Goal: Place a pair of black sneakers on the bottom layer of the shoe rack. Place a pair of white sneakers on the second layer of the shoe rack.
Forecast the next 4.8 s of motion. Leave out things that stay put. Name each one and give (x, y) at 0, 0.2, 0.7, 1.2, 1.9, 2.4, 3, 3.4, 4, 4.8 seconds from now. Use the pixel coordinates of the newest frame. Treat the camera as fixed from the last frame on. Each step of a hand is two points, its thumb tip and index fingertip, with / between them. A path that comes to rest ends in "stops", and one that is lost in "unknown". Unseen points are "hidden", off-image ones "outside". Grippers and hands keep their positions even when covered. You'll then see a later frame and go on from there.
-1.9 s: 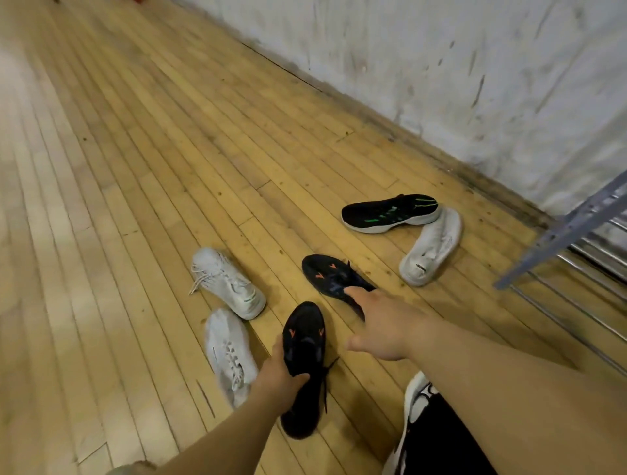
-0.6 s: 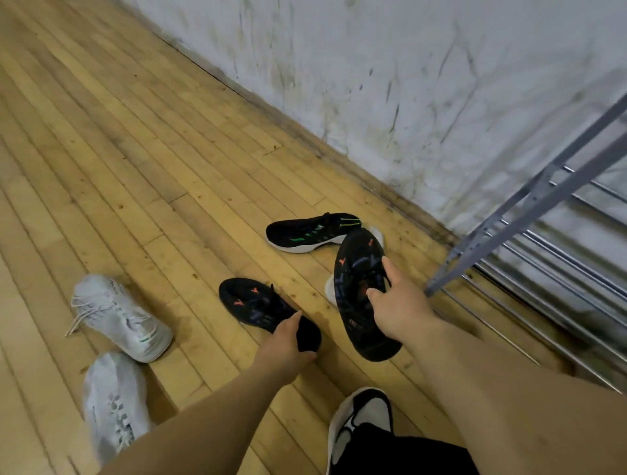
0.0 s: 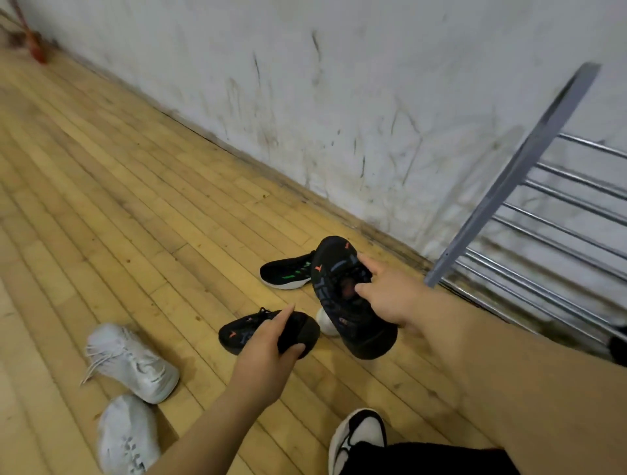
black sneaker with orange marks: (266, 332) (302, 281) outside (586, 340) (422, 351) (449, 401) (502, 408) (488, 363) (479, 344) (479, 344)
black sneaker with orange marks: (351, 297) (428, 279) outside outside (456, 315) (462, 316) (462, 316) (453, 314) (436, 325) (436, 325)
white sneaker with side lettering: (326, 321) (326, 321) (326, 321) (326, 321) (326, 321) (326, 321) (326, 321) (326, 321) (326, 321) (354, 311)
left hand: (302, 342)/(292, 299) (338, 312)/(335, 253) outside (587, 398)/outside (423, 387)/(452, 371) (463, 441)/(497, 435) (452, 386)/(480, 354) (431, 357)/(452, 343) (382, 351)/(375, 315) (354, 323)/(350, 293)
right hand: (356, 281)/(356, 248) (446, 255)/(432, 213) outside outside (467, 323)/(483, 323) (481, 412)/(480, 381) (534, 432)/(540, 397) (506, 385)/(517, 361) (464, 380)/(486, 362) (435, 369)/(435, 340)

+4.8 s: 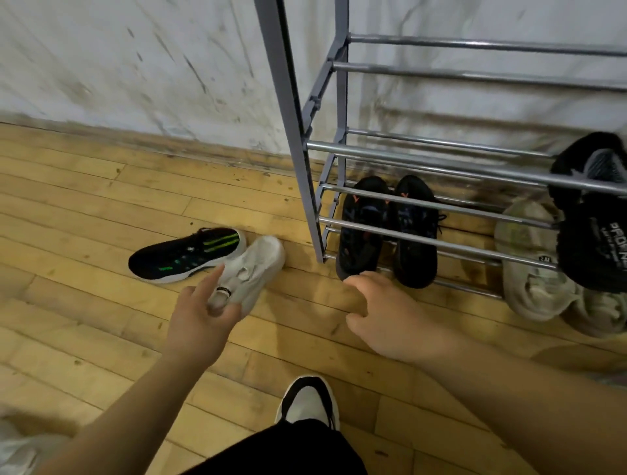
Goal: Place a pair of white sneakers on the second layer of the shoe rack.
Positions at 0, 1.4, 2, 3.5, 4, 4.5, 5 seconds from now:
white sneaker with side lettering: (246, 276) hidden hidden outside outside outside outside

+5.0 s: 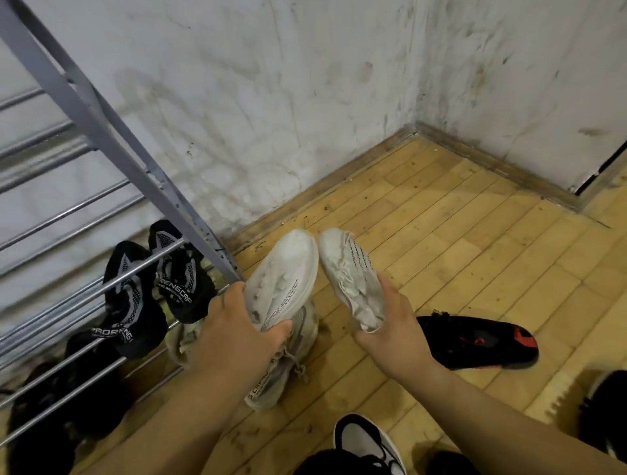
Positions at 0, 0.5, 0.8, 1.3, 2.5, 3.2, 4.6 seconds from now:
white sneaker with side lettering: (281, 281) outside hidden hidden hidden hidden hidden
white shoe with green stripe: (352, 278) (295, 67) outside outside outside stops
left hand: (293, 317)/(242, 280) (79, 206)/outside unknown
right hand: (353, 324)/(383, 273) (269, 235)/(376, 18) unknown

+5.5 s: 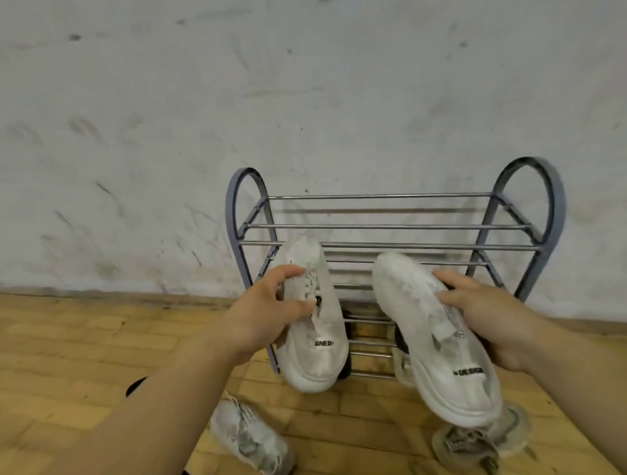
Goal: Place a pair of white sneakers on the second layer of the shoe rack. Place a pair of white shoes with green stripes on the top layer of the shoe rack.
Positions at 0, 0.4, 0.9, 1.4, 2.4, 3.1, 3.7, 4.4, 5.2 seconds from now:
white sneaker with side lettering: (436, 338) (422, 387) (357, 370) (333, 322) (326, 311) stops
white sneaker with black lettering: (312, 313) (294, 378) (290, 361) (291, 327) (290, 311) stops
white shoe with green stripe: (251, 436) (251, 436) (251, 436) (251, 436) (251, 436) (230, 445) stops
left hand: (313, 303)/(307, 272) (307, 370)/(315, 331) (297, 362)/(300, 327) (292, 328)/(288, 306) (220, 445)/(208, 417) outside outside/(167, 470) outside/(184, 457) outside/(191, 447)
right hand: (436, 298)/(422, 276) (413, 339)/(400, 319) (364, 346)/(362, 324) (341, 309)/(348, 293) (265, 411)/(268, 395) (241, 453)/(244, 410) outside/(247, 418) outside/(263, 422) outside/(257, 431)

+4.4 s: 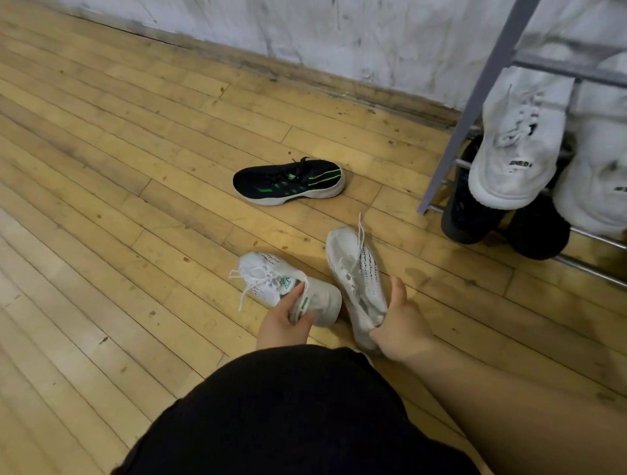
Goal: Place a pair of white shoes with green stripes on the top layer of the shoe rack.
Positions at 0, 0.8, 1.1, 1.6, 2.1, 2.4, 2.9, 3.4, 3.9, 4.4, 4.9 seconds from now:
white shoe with green stripe: (289, 288) (325, 287) (327, 273) hidden hidden hidden hidden hidden hidden hidden hidden
white shoe with green stripe: (358, 286) (357, 285) (377, 277) outside hidden hidden hidden hidden outside hidden hidden
left hand: (314, 312)/(301, 279) (329, 320)/(313, 277) (318, 282)/(311, 243) unknown
right hand: (369, 328)/(397, 271) (363, 330)/(388, 280) (387, 280)/(387, 247) unknown

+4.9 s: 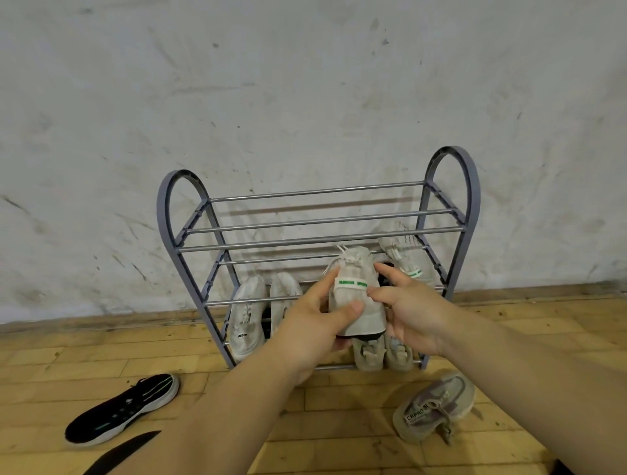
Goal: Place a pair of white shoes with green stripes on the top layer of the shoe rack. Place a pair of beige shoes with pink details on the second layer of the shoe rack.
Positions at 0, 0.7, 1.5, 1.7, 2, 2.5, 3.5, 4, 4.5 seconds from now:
white shoe with green stripe: (357, 292) (364, 266) (369, 258) (369, 257) (369, 257) (369, 257) (369, 257) (369, 257) hidden
beige shoe with pink details: (434, 407) (434, 407) (434, 407) (434, 407) (434, 407) (440, 406) outside (367, 303) outside
left hand: (362, 301)/(347, 264) (372, 287)/(362, 255) (383, 284)/(359, 252) (403, 307)/(387, 272) (424, 396)/(413, 343) (434, 438)/(414, 385) outside (370, 358)/(363, 262) unknown
right hand: (363, 297)/(368, 266) (405, 291)/(408, 253) (414, 293)/(411, 257) (434, 302)/(433, 271) (471, 352)/(464, 315) (464, 417)/(460, 371) outside (440, 347)/(416, 264) outside

